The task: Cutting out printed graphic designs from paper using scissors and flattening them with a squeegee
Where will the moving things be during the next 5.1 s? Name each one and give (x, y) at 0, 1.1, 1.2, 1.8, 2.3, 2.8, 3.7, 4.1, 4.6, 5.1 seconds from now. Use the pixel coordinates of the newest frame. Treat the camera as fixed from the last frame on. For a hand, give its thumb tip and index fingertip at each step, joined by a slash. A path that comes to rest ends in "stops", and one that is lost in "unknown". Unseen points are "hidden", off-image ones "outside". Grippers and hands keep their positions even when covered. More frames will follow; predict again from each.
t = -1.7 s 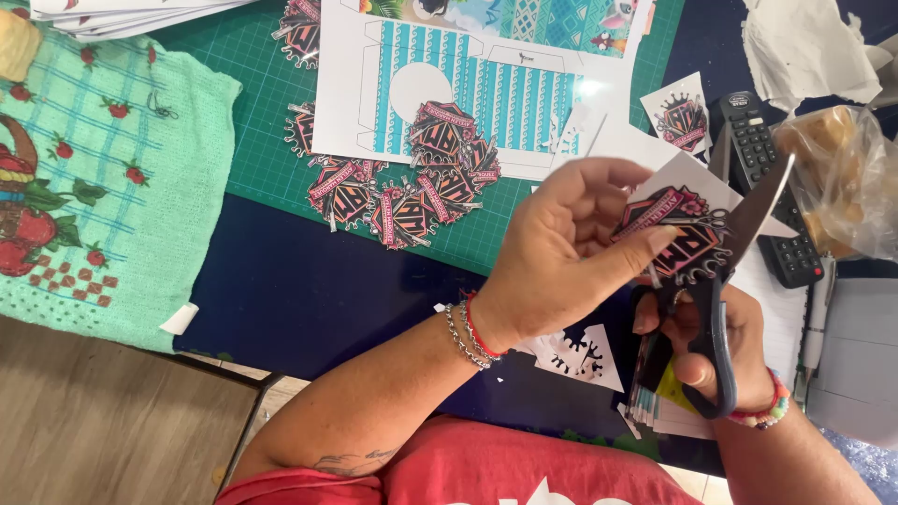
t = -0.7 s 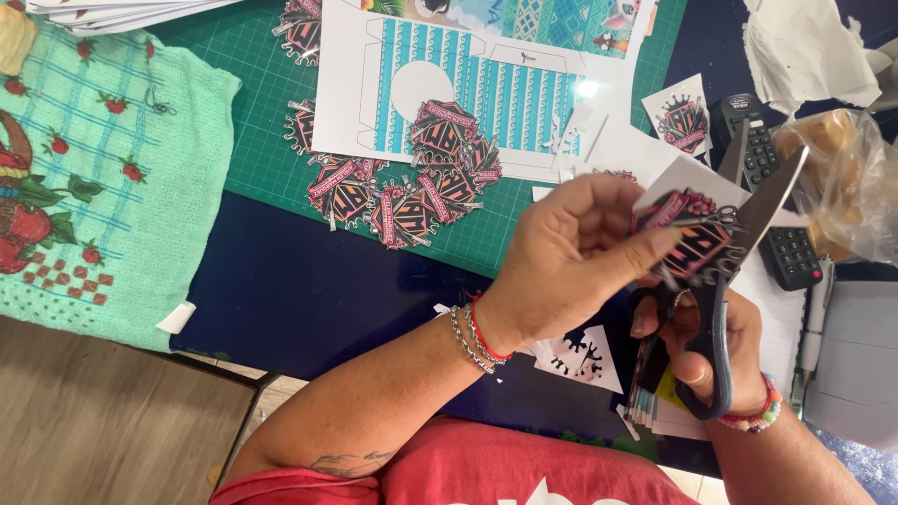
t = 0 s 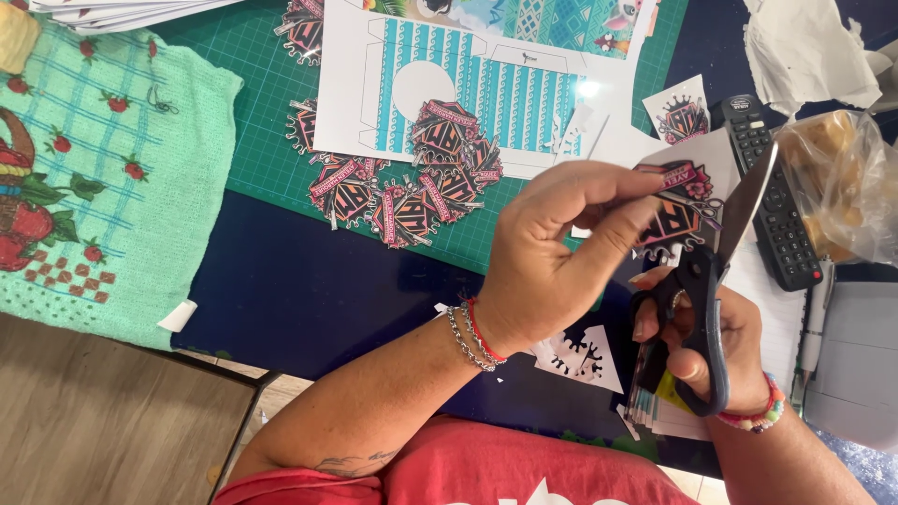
pink and black paper logo cutout: (673, 210) (647, 170) (646, 169) (658, 190) (667, 198) (685, 211) (713, 238) (729, 257) (695, 226) (709, 235)
dark-handled scissors: (706, 269) (674, 265) (673, 266) (680, 272) (685, 276) (713, 275) (732, 286) stops
left hand: (647, 209)/(655, 189) (626, 193)/(624, 153) (629, 190)/(627, 156) (644, 205)/(653, 170) (652, 218)/(658, 184) (662, 231)/(666, 217) (678, 262)/(664, 231) (689, 280)/(657, 261) (654, 228)/(648, 200) (664, 243)/(653, 219)
right hand: (683, 368)/(644, 288) (660, 369)/(631, 298) (663, 371)/(627, 298) (671, 376)/(628, 293) (679, 380)/(628, 284) (697, 382)/(642, 282) (697, 377)/(681, 325) (689, 375)/(668, 312) (695, 375)/(656, 284) (700, 375)/(657, 285)

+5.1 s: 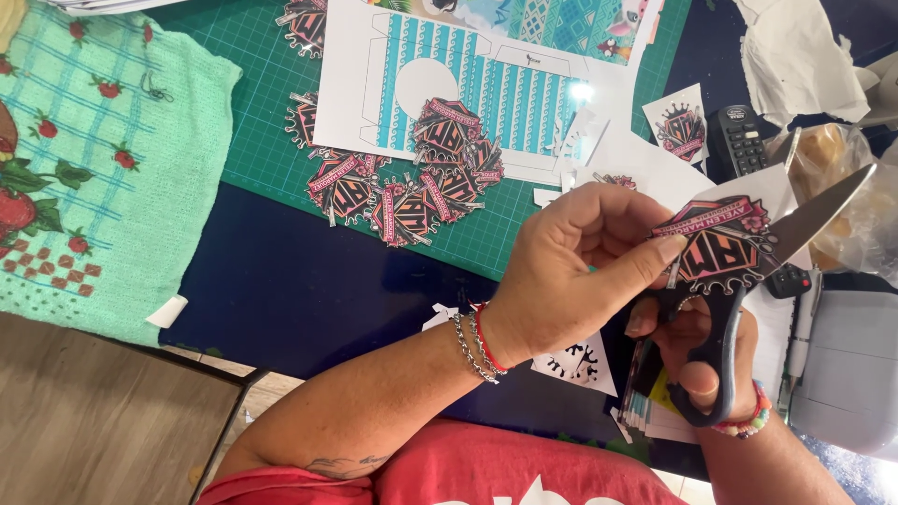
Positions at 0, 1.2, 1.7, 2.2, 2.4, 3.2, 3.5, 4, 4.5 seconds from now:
pink and black paper logo cutout: (717, 243) (696, 224) (739, 247) (679, 211) (666, 209) (709, 235) (709, 232) (684, 216) (671, 225)
dark-handled scissors: (731, 290) (718, 282) (735, 284) (705, 274) (697, 274) (729, 285) (728, 283) (712, 277) (705, 278)
left hand: (672, 249)/(661, 225) (658, 217)/(659, 189) (684, 268)/(661, 243) (634, 197)/(641, 170) (628, 189)/(637, 161) (665, 229)/(662, 204) (662, 227)/(665, 201) (637, 200)/(652, 175) (639, 200)/(652, 173)
right hand: (702, 381)/(657, 291) (692, 378)/(670, 319) (693, 373)/(690, 329) (681, 378)/(642, 294) (674, 377)/(641, 301) (704, 378)/(659, 285) (705, 380)/(656, 285) (686, 377)/(651, 297) (687, 383)/(644, 300)

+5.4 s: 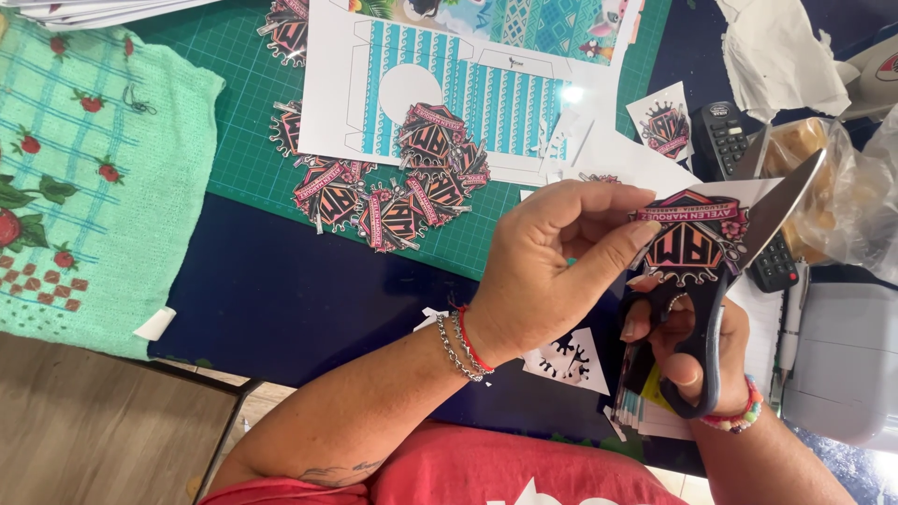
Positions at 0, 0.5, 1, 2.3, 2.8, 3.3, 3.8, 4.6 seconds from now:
pink and black paper logo cutout: (689, 237) (657, 216) (637, 175) (633, 188) (635, 183) (641, 201) (653, 210) (669, 217)
dark-handled scissors: (714, 283) (695, 272) (672, 272) (671, 270) (669, 267) (676, 274) (692, 276) (708, 270)
left hand: (647, 233)/(649, 202) (651, 248)/(638, 196) (615, 200)/(624, 182) (619, 195)/(633, 184) (623, 197)/(632, 180) (639, 217)/(643, 201) (650, 232)/(654, 212) (643, 227)/(662, 223)
right hand: (684, 369)/(650, 296) (666, 372)/(636, 295) (667, 380)/(613, 299) (681, 369)/(635, 286) (684, 368)/(628, 291) (688, 376)/(626, 293) (699, 384)/(630, 293) (707, 373)/(643, 286)

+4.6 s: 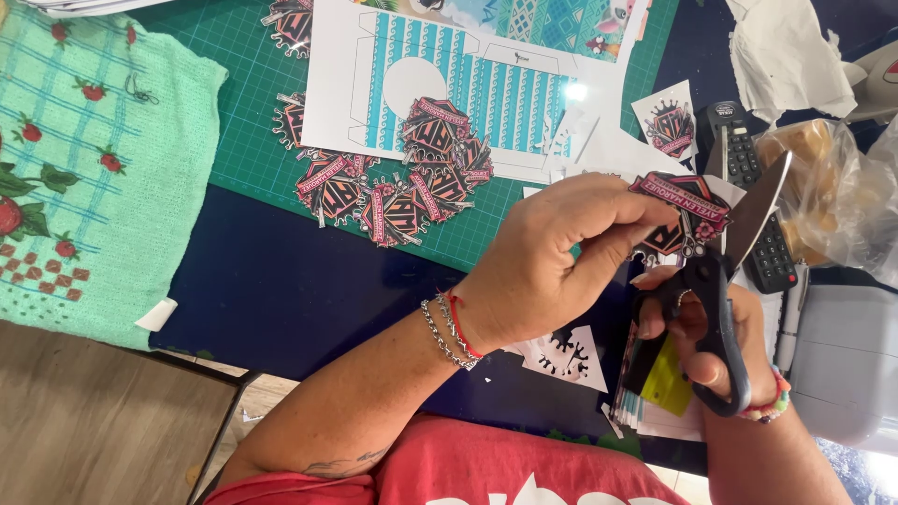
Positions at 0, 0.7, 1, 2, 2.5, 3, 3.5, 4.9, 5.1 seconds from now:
pink and black paper logo cutout: (675, 216) (692, 230) (658, 205) (636, 193) (629, 189) (631, 201) (629, 207) (646, 216) (620, 179)
dark-handled scissors: (711, 269) (713, 274) (696, 269) (680, 268) (674, 268) (672, 270) (664, 271) (664, 263) (678, 238)
left hand: (649, 226)/(667, 222) (672, 256)/(687, 239) (659, 241)/(655, 197) (640, 215)/(652, 180) (631, 209)/(649, 170) (637, 222)/(659, 184) (634, 226)/(664, 192) (657, 235)/(669, 200) (627, 189)/(647, 155)
right hand: (708, 372)/(645, 284) (683, 362)/(672, 327) (672, 366)/(661, 319) (668, 368)/(631, 295) (662, 366)/(630, 294) (682, 372)/(630, 292) (678, 370)/(625, 295) (653, 353)/(627, 293) (662, 339)/(693, 255)

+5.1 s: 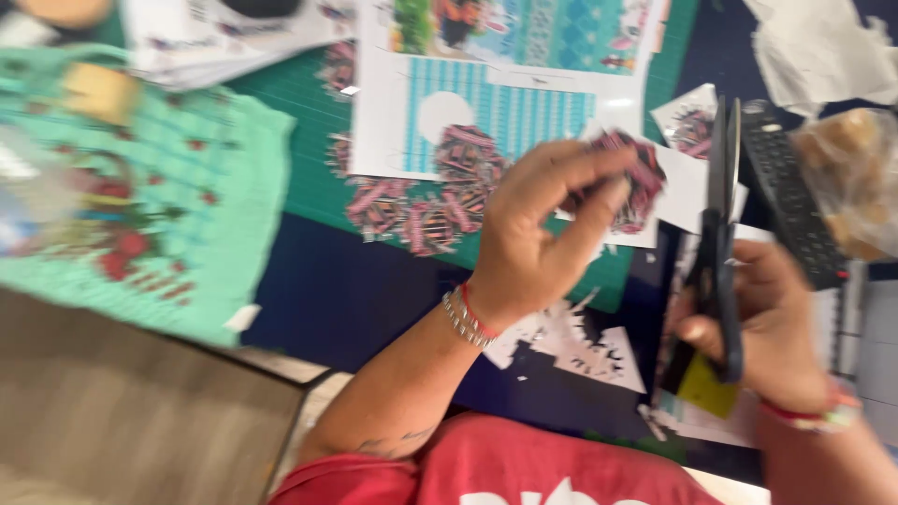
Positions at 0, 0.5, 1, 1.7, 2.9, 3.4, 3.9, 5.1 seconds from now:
pink and black paper logo cutout: (617, 182) (525, 244) (526, 249) (533, 253) stops
dark-handled scissors: (718, 238) (741, 243) (757, 215) (757, 215) (757, 215) (757, 215) (757, 215) hidden
lime green squeegee with black edge: (703, 379) (703, 379) (718, 364) (533, 310) (528, 252) (552, 253) (552, 244) (537, 220)
left hand: (616, 190)/(628, 159) (531, 249)/(544, 229) (579, 359)/(554, 287) (584, 400)/(553, 298) (543, 371)/(533, 288) (556, 388)/(540, 284) (569, 395)/(546, 296) (565, 376)/(549, 290)
right hand: (688, 334)/(718, 252) (771, 302)/(810, 257) (693, 393)/(724, 285) (565, 304)/(538, 284) (564, 288)/(542, 265) (580, 298)/(554, 268) (558, 302)/(539, 273) (537, 252)/(530, 234)

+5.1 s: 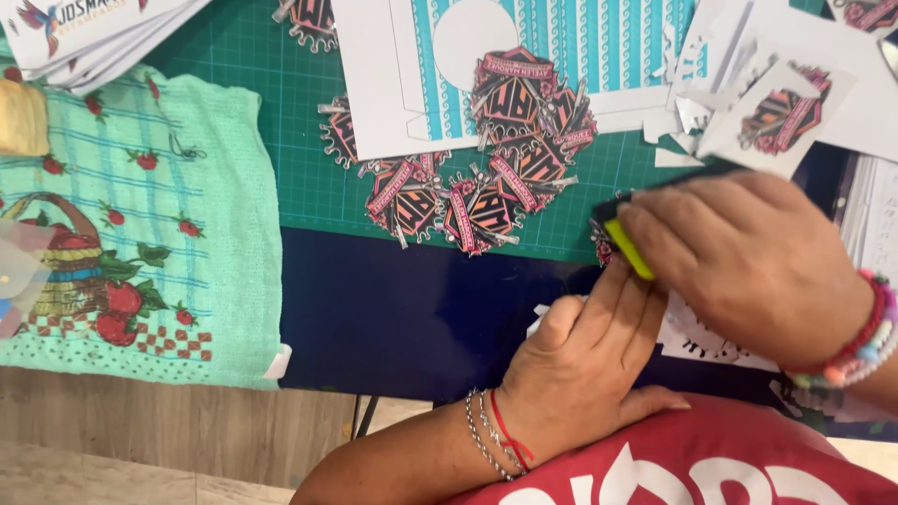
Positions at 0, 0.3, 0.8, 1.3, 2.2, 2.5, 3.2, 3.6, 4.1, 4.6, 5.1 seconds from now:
lime green squeegee with black edge: (664, 224) (677, 243) (664, 232) (657, 232) (704, 231) (734, 215) (728, 210) (718, 202) (731, 196) (738, 191) (748, 194)
left hand: (696, 403)/(660, 286) (692, 402)/(655, 279) (689, 400)/(652, 283) (687, 399)/(654, 279) (692, 395)/(659, 292) (704, 392)/(670, 289) stops
right hand: (638, 237)/(626, 213) (672, 266)/(635, 232) (653, 248)/(622, 218) (650, 246)/(618, 214) (673, 268)/(634, 233) (661, 265)/(636, 230) (655, 257)/(634, 222) (643, 235)/(628, 213) (653, 244)/(635, 215) (664, 241)/(640, 212) (666, 245)/(642, 215)

